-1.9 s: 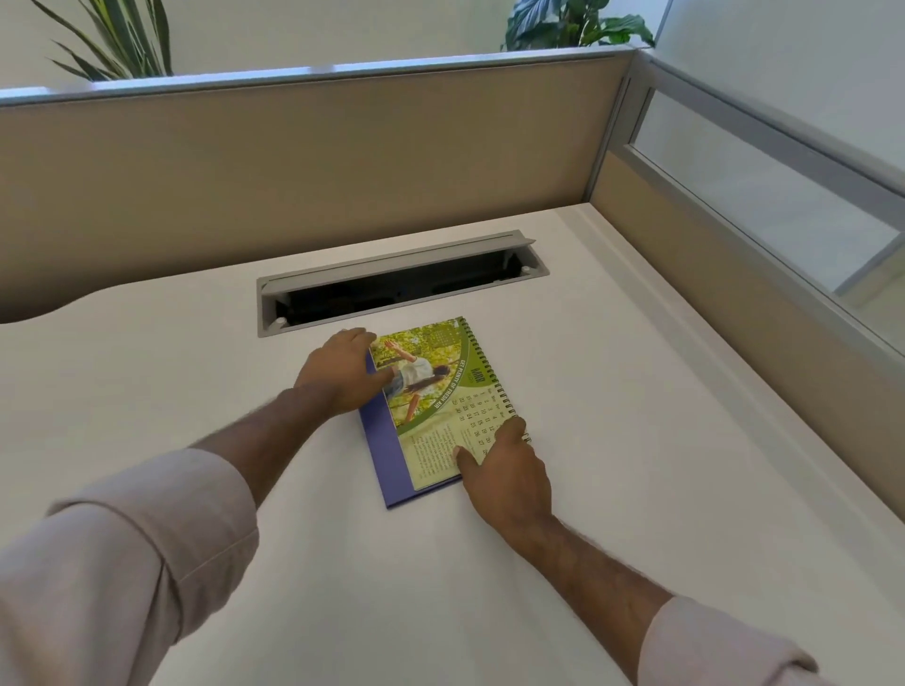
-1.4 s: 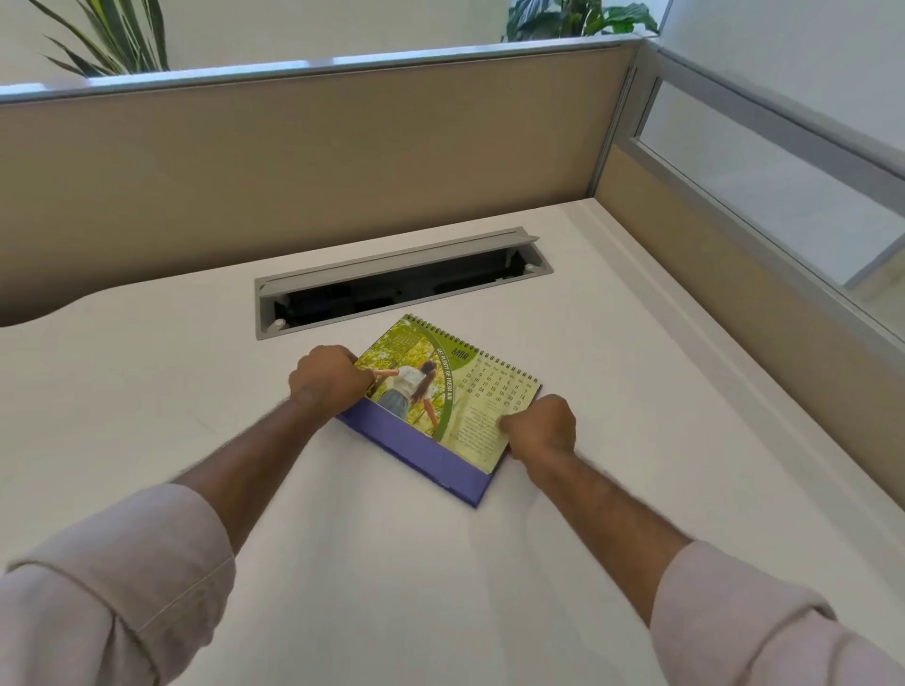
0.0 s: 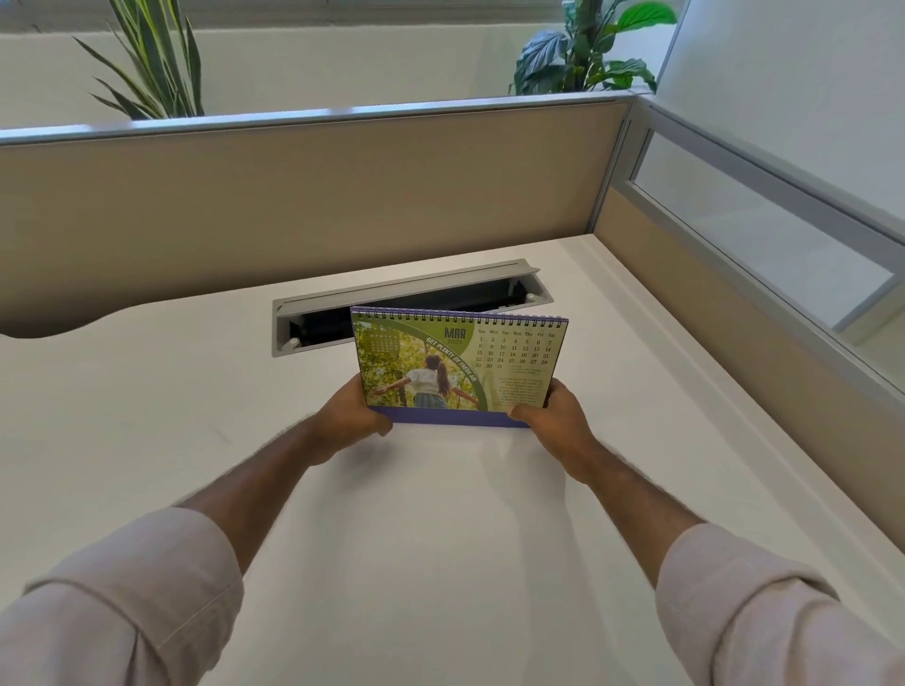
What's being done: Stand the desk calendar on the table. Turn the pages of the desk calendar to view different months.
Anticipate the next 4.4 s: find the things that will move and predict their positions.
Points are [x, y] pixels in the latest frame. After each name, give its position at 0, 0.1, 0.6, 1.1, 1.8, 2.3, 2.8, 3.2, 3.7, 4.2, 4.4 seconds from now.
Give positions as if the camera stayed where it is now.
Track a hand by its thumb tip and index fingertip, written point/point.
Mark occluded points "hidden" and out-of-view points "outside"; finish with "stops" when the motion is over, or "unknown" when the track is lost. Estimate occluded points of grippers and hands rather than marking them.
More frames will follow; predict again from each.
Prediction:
spiral-bound desk calendar: [457, 369] [457, 369] [458, 368] [457, 372] [460, 384] [461, 398] [459, 375] stops
left hand: [389, 436]/[403, 388] [391, 431]/[398, 385] [382, 400]/[362, 391] [374, 403]/[365, 411] [352, 404]/[355, 422] [275, 252]/[353, 302] [361, 297]/[362, 292] [361, 305]/[363, 307] [371, 366]/[353, 361] [386, 382]/[360, 377] [384, 386]/[360, 381]
right hand: [510, 408]/[519, 380] [514, 409]/[522, 384] [530, 415]/[541, 409] [537, 414]/[542, 431] [558, 417]/[553, 436] [652, 293]/[571, 305] [553, 318]/[561, 289] [553, 326]/[551, 320] [549, 382]/[561, 379] [532, 411]/[544, 421] [539, 410]/[542, 422]

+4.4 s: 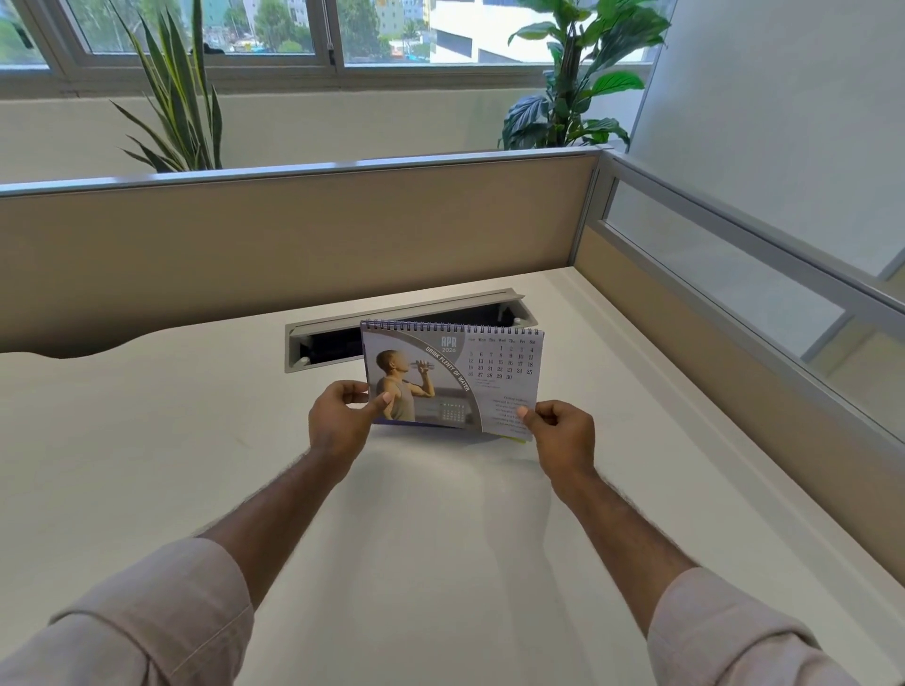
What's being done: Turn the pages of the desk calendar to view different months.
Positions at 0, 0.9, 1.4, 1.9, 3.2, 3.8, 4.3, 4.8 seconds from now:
left hand: [387, 391]/[365, 389] [370, 384]/[365, 399] [333, 271]/[373, 296] [375, 334]/[375, 309] [386, 390]/[365, 391] [372, 387]/[359, 406] [322, 312]/[348, 349] [354, 292]/[375, 306]
right hand: [522, 410]/[525, 421] [541, 395]/[534, 399] [586, 298]/[540, 306] [522, 341]/[533, 310] [516, 402]/[531, 403] [527, 404]/[540, 394] [573, 347]/[545, 360] [556, 307]/[534, 300]

